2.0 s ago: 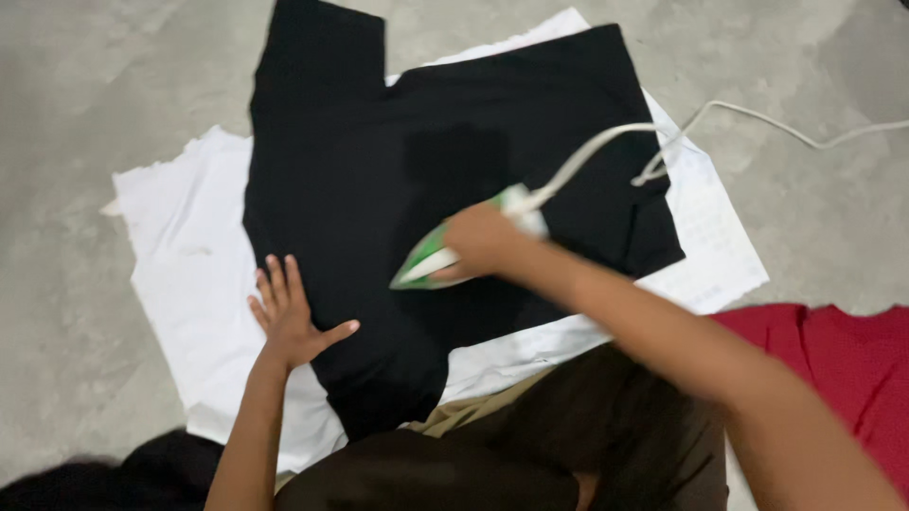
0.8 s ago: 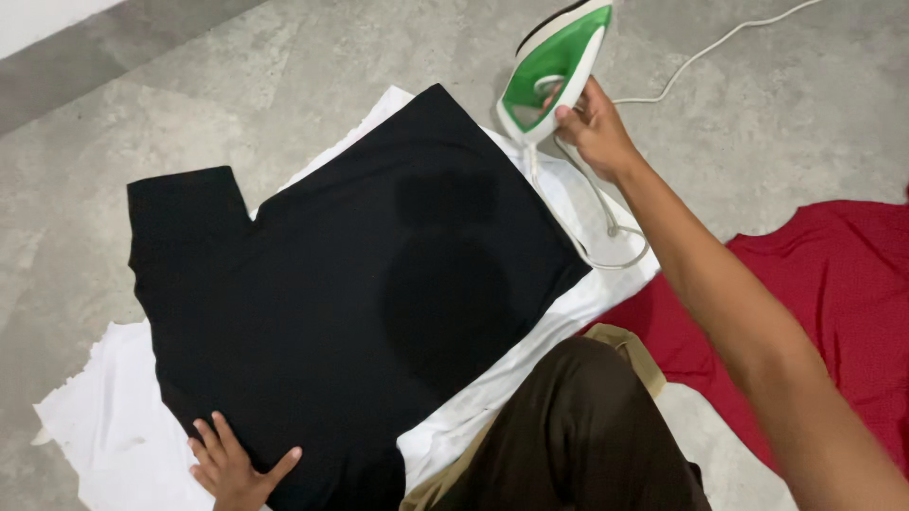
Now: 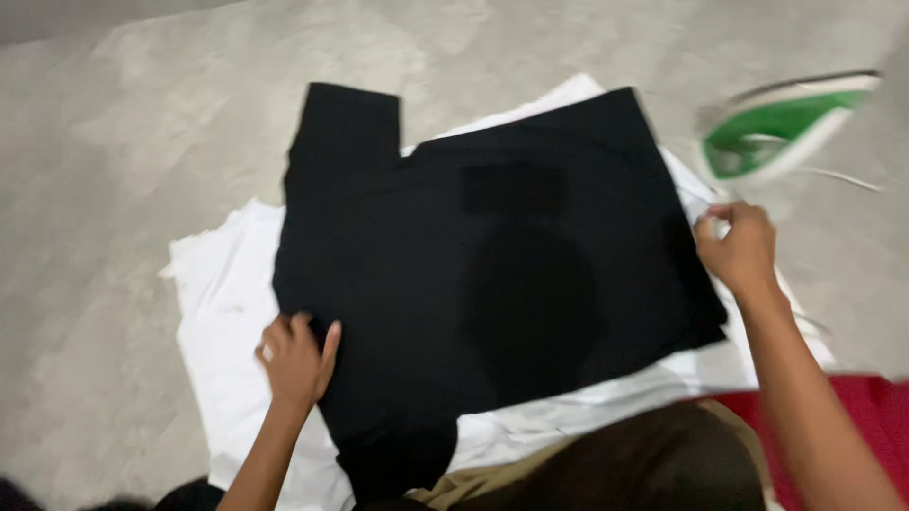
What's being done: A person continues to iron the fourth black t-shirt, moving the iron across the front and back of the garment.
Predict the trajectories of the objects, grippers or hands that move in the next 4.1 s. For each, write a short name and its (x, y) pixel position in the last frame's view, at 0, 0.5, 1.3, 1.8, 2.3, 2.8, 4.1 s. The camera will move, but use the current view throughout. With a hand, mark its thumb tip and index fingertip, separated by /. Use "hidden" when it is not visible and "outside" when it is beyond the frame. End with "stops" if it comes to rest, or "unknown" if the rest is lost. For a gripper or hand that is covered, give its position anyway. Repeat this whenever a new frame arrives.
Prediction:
black t-shirt: (483, 270) (484, 266) (490, 266) (482, 337) (414, 260) (474, 403) (472, 387)
left hand: (340, 328)/(311, 317) (325, 167)/(294, 154) (320, 139)/(297, 127) (363, 387)/(356, 376) (285, 257)/(276, 273) (286, 384)/(287, 380) (338, 353)/(310, 309)
right hand: (704, 218)/(707, 213) (554, 133)/(550, 117) (578, 144)/(595, 132) (599, 359)/(599, 344) (575, 222)/(582, 215) (598, 286)/(602, 295) (592, 389)/(579, 342)

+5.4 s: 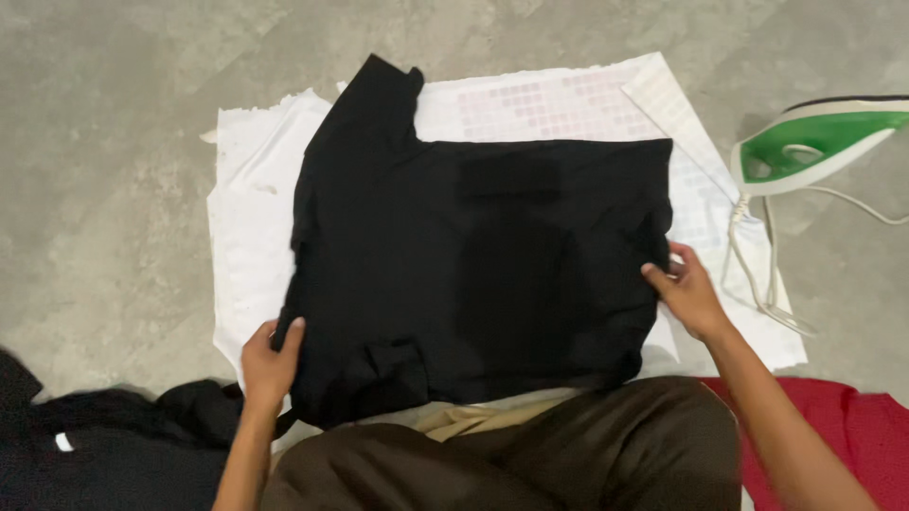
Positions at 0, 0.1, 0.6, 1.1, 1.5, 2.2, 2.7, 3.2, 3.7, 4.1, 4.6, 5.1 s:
green and white iron: (812, 145) (812, 145) (812, 145) (812, 145) (812, 145) (812, 145) (812, 145) (768, 92) (385, 183) (387, 167) (397, 131) (389, 124)
black t-shirt: (476, 270) (477, 271) (501, 295) (513, 290) (501, 280) (489, 282) stops
left hand: (300, 323)/(294, 324) (297, 346)/(282, 349) (380, 199)/(375, 177) (328, 127)/(320, 131) (380, 134)/(369, 127) (396, 181)/(389, 159) (369, 236)/(347, 207) (352, 269)/(346, 234) (346, 278)/(344, 244) (343, 276)/(341, 245) stops
right hand: (646, 272)/(665, 249) (665, 275)/(682, 253) (656, 194)/(689, 176) (674, 160)/(677, 158) (647, 178)/(672, 153) (621, 196)/(662, 165) (770, 181)/(832, 183) (732, 124)/(754, 109) (361, 190)/(389, 165) (352, 160)/(392, 145) (364, 120)/(408, 109) (361, 111)/(404, 106)

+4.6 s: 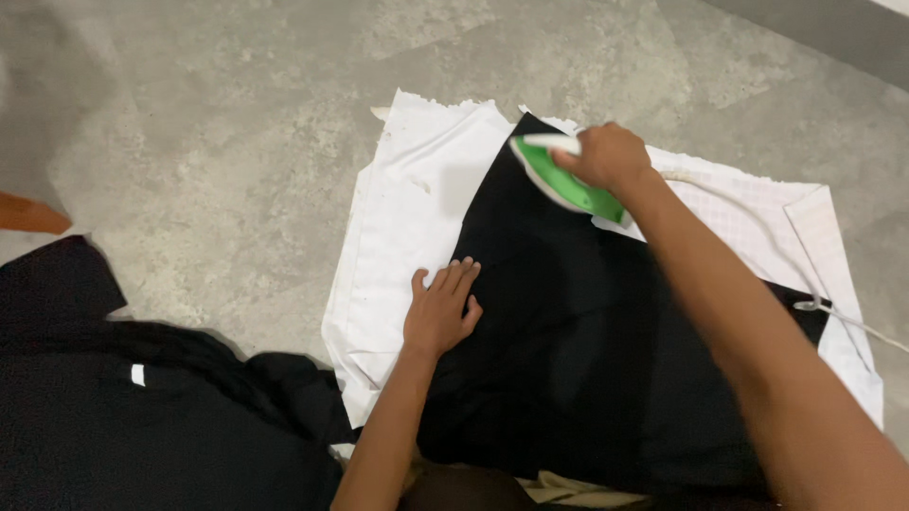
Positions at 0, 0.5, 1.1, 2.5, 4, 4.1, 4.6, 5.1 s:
green and white iron: (571, 176) (567, 167) (567, 157) (528, 275) (768, 312) (781, 319) (709, 311) (661, 306)
left hand: (474, 299)/(479, 266) (472, 303)/(478, 269) (473, 299)/(479, 265) (444, 316)/(445, 295) (504, 343)/(455, 263) (506, 343)/(457, 263) (502, 343)/(457, 259) (497, 340)/(454, 256)
right hand: (547, 157)/(582, 158) (547, 147)/(584, 155) (543, 130)/(580, 134) (491, 260)/(529, 257) (751, 294)/(781, 303) (764, 301)/(791, 309) (686, 302)/(711, 300) (635, 307)/(664, 301)

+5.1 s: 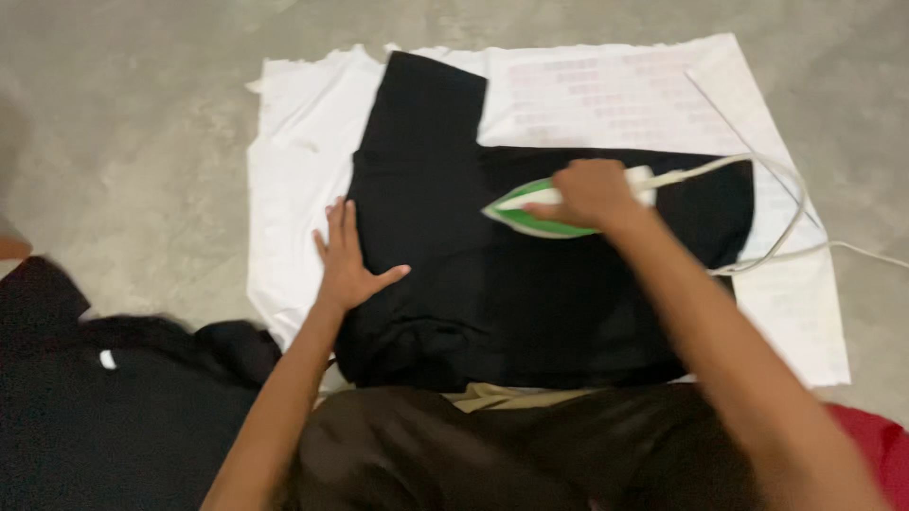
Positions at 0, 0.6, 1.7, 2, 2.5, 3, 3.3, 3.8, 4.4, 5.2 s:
green and white iron: (562, 204) (438, 219) (607, 234) (683, 229) (475, 194) (681, 200) (518, 213) (437, 202) (650, 239) (448, 224)
left hand: (409, 270)/(351, 201) (407, 280)/(345, 208) (408, 278)/(371, 220) (408, 279)/(373, 220) (410, 278)/(366, 217) (409, 275)/(367, 216) (410, 278)/(357, 211) stops
right hand: (527, 210)/(566, 200) (395, 227)/(435, 215) (576, 243)/(615, 235) (653, 226)/(693, 227) (436, 193)/(476, 187) (645, 188)/(685, 187) (483, 225)/(523, 210) (390, 213)/(434, 197) (617, 252)/(656, 241) (407, 241)/(449, 222)

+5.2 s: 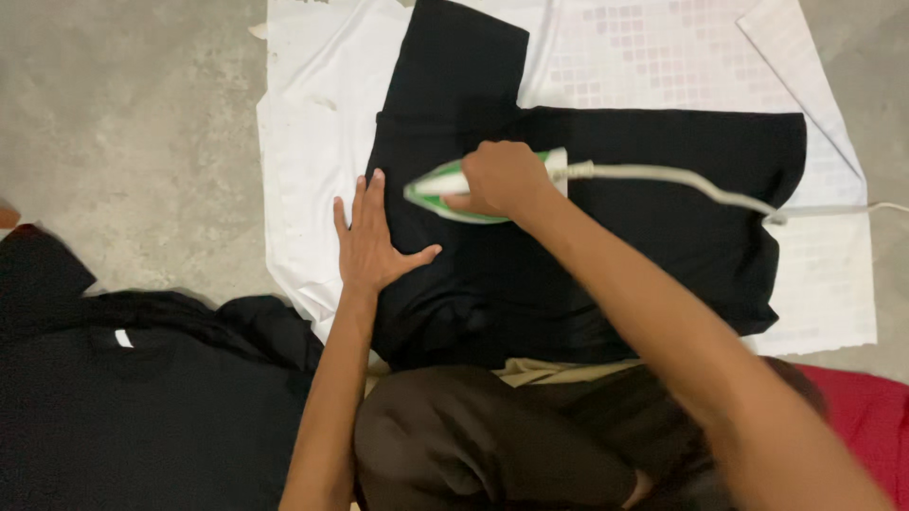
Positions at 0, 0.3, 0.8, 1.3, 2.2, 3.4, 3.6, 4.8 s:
green and white iron: (483, 186) (571, 186) (672, 194) (543, 172) (577, 194) (809, 226) (859, 233) outside
black t-shirt: (568, 234) (568, 234) (568, 234) (568, 234) (568, 234) (567, 239) (575, 234) (546, 205)
left hand: (440, 253)/(379, 176) (440, 255)/(377, 176) (437, 252)/(381, 176) (440, 255)/(377, 176) (443, 257)/(380, 175) (362, 197)/(355, 194) (372, 190)/(361, 193) (772, 194)/(768, 184)
right hand: (442, 205)/(482, 184) (536, 198)/(575, 186) (638, 205)/(680, 196) (508, 165)/(548, 159) (542, 204)/(577, 190) unknown

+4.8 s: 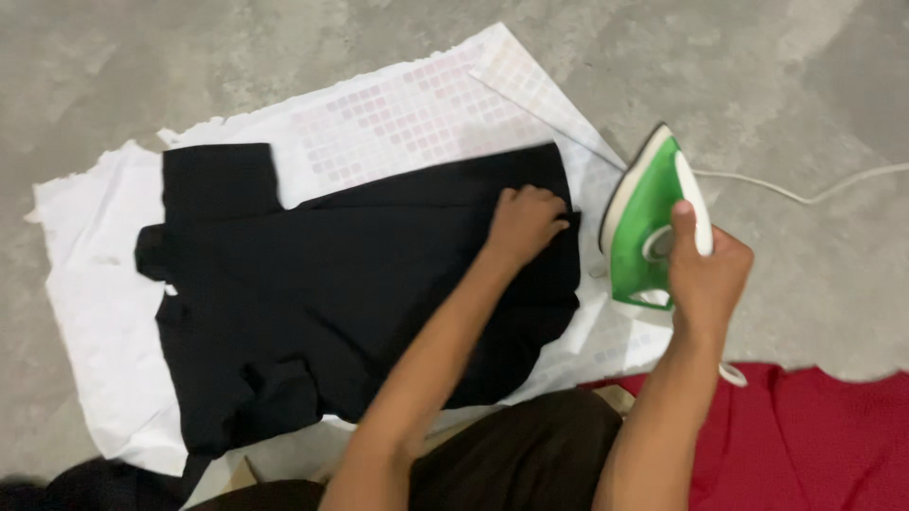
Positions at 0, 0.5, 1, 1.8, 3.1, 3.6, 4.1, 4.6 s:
green and white iron: (653, 227) (639, 229) (645, 226) (612, 227) (587, 233) (558, 251) (562, 243) (552, 251)
black t-shirt: (369, 291) (383, 270) (406, 263) (355, 258) (375, 239) (384, 234) (382, 223) (391, 211)
left hand: (565, 225)/(560, 216) (546, 131)/(546, 109) (194, 231)/(188, 220) (428, 135)/(424, 117) (294, 401)/(304, 385) (224, 322)/(188, 308) (180, 228)/(169, 247) (263, 414)/(242, 383)
right hand: (682, 203)/(688, 259) (668, 203)/(660, 251) (675, 200)/(672, 249) (642, 210)/(623, 253) (605, 202)/(621, 248) (570, 220)/(588, 264) (569, 216)/(589, 245) (562, 226)/(579, 257)

